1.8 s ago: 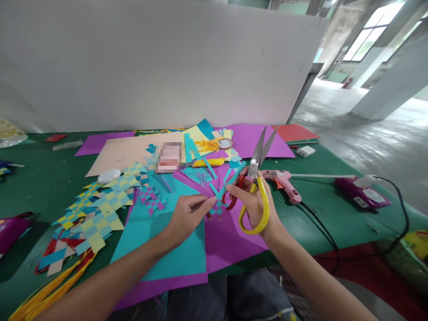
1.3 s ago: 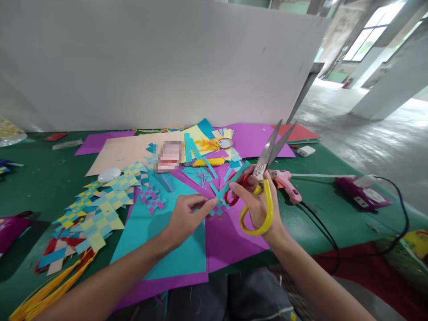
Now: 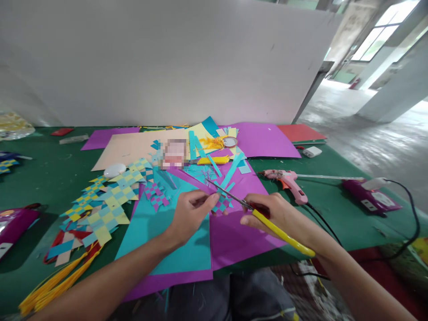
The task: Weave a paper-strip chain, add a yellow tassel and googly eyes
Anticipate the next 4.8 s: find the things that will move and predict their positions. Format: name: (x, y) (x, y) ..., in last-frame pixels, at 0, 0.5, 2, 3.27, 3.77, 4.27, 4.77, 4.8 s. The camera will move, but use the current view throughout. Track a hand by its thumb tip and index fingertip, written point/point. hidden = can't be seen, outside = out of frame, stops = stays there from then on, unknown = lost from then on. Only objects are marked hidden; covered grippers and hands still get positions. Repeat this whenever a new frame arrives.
scissors with yellow and red handles: (255, 212) (257, 203) (250, 186) hidden (265, 217) (259, 214) stops
small purple and teal woven paper piece: (222, 203) (222, 202) (228, 214) (219, 205) stops
left hand: (217, 194)/(196, 211) (219, 194)/(199, 213) (232, 214)/(226, 223) (226, 200)/(210, 214) (223, 199)/(215, 212) stops
right hand: (241, 221)/(257, 220) (243, 221)/(258, 211) (232, 205)/(235, 201) unknown

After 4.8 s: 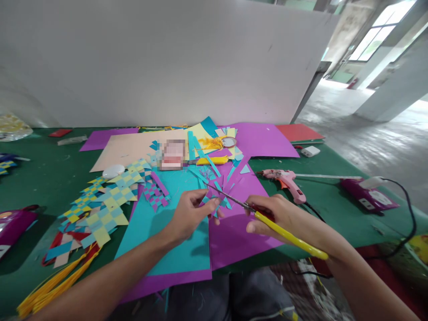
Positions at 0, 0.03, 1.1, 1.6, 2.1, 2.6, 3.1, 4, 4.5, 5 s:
scissors with yellow and red handles: (256, 213) (256, 213) (261, 201) (274, 221) (268, 218) stops
small purple and teal woven paper piece: (215, 204) (215, 204) (209, 184) (202, 175) (201, 178) (195, 167) (200, 174) (212, 187) (216, 192) (216, 192)
left hand: (221, 200)/(216, 212) (221, 200)/(216, 213) (210, 181)/(210, 194) (196, 169)/(194, 182) (200, 171)/(201, 174) (192, 167)/(190, 167) (199, 174)/(198, 170) (212, 186)/(208, 188) (215, 189)/(213, 193) (215, 189)/(211, 195)
right hand: (243, 227)/(252, 220) (243, 227)/(252, 221) (253, 216)/(254, 199) (277, 225)/(273, 212) (291, 192)/(294, 194) (294, 178)/(298, 182) unknown

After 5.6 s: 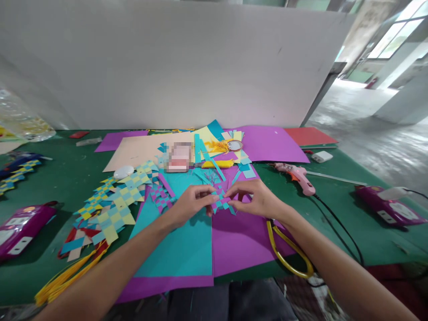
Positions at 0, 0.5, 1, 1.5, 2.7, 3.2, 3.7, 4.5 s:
scissors with yellow and red handles: (275, 226) (275, 226) (275, 226) (275, 226) (275, 226) (275, 226) (275, 222) (235, 161)
small purple and teal woven paper piece: (221, 199) (222, 198) (224, 197) (219, 200) (223, 202) (180, 169) (135, 167) (149, 185)
left hand: (222, 198)/(216, 202) (224, 197)/(221, 203) (222, 194)/(217, 209) (222, 200)/(206, 208) (224, 201)/(205, 209) (184, 162)/(184, 175) (139, 160)/(136, 171) (177, 195)/(173, 186)
right hand: (230, 203)/(225, 199) (229, 200)/(225, 199) (228, 192)/(231, 198) (226, 199)/(220, 195) (233, 180)/(238, 195) (274, 226)/(271, 212) (279, 232)/(269, 213) (241, 165)/(228, 148)

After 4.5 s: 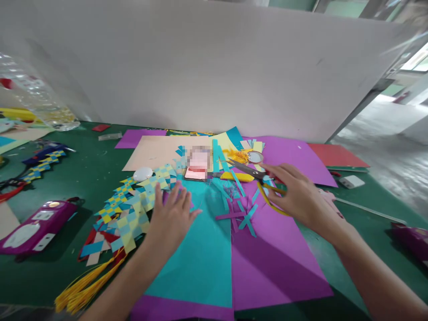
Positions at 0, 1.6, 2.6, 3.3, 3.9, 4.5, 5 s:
scissors with yellow and red handles: (261, 177) (227, 164) (230, 161) stops
bunch of teal and purple paper offcuts: (240, 210) (240, 210) (242, 213) (253, 240) (254, 248) stops
left hand: (199, 208)/(194, 196) (233, 211)/(230, 203) (237, 224)/(234, 198) (248, 228)/(240, 202) (243, 212)/(235, 190) (230, 203)/(223, 186) (237, 216)/(234, 198)
right hand: (273, 187)/(260, 166) (233, 158)/(225, 153) (249, 189)/(245, 192) (260, 212)/(245, 212) (242, 200)/(231, 194) (247, 179)/(245, 174) (251, 178)/(245, 174)

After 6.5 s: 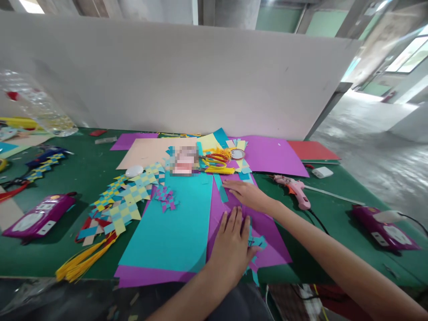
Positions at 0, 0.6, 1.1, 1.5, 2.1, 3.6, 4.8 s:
bunch of teal and purple paper offcuts: (251, 248) (249, 245) (257, 250) (271, 246) (266, 261) hidden hidden
left hand: (262, 247)/(249, 217) (245, 247)/(230, 219) (266, 273)/(247, 227) (298, 288)/(265, 228) (294, 300)/(252, 232) (299, 320)/(310, 309) unknown
right hand: (232, 191)/(221, 186) (239, 214)/(227, 208) (242, 211)/(232, 202) (258, 201)/(248, 196) (260, 233)/(246, 229) (254, 241)/(239, 232) (251, 263)/(237, 259)

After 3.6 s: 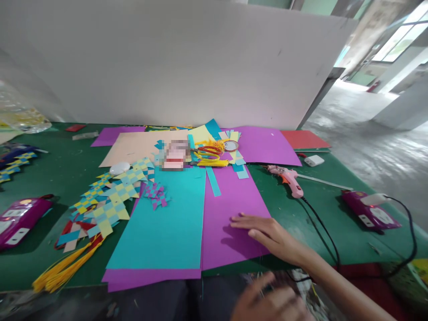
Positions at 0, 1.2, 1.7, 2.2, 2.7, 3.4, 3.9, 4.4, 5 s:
small purple and teal woven paper piece: (156, 195) (156, 195) (156, 195) (156, 195) (156, 195) (156, 195) (158, 203) (161, 211) (156, 203)
long teal paper strip: (213, 181) (213, 181) (213, 181) (213, 181) (213, 181) (207, 174) (234, 217) stops
right hand: (248, 233)/(232, 226) (245, 256)/(231, 253) (227, 176)/(224, 176) (210, 163)/(205, 154) (210, 151)/(210, 150) (206, 193)/(201, 188) (224, 215)/(212, 208) (219, 166)/(210, 161) (218, 154)/(215, 152)

